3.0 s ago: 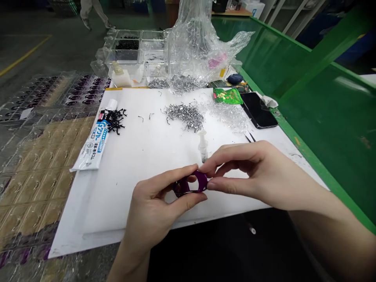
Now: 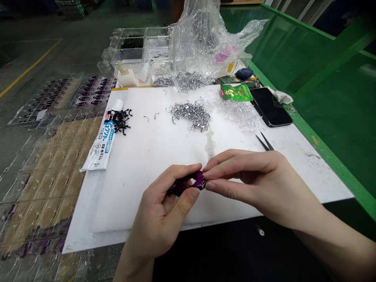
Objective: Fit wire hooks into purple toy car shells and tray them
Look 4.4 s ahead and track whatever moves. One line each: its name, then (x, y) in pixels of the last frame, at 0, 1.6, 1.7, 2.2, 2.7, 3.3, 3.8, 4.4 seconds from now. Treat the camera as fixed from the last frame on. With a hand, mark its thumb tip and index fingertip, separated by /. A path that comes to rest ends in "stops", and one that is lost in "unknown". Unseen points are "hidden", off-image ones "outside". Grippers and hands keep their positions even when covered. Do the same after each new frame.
purple toy car shell: (188, 183) (198, 197) (198, 197) (190, 192) (200, 183) (200, 193) (198, 187) (199, 190)
small black hook piece: hidden hidden (129, 118) (259, 123) (243, 181) (231, 181) (220, 176) (218, 183)
left hand: (198, 185)/(206, 167) (218, 211)/(204, 179) (217, 212)/(205, 178) (204, 200)/(202, 177) (204, 189)/(208, 174) (209, 198)/(211, 176) (209, 196)/(209, 174) (210, 202)/(210, 175)

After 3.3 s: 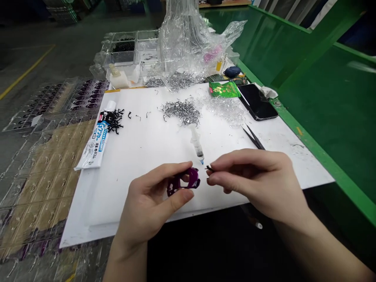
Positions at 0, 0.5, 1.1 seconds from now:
small black hook piece: (209, 167) (200, 164) (199, 170)
right hand: (201, 184)/(208, 163) (193, 181)/(201, 165) (196, 183)/(192, 166)

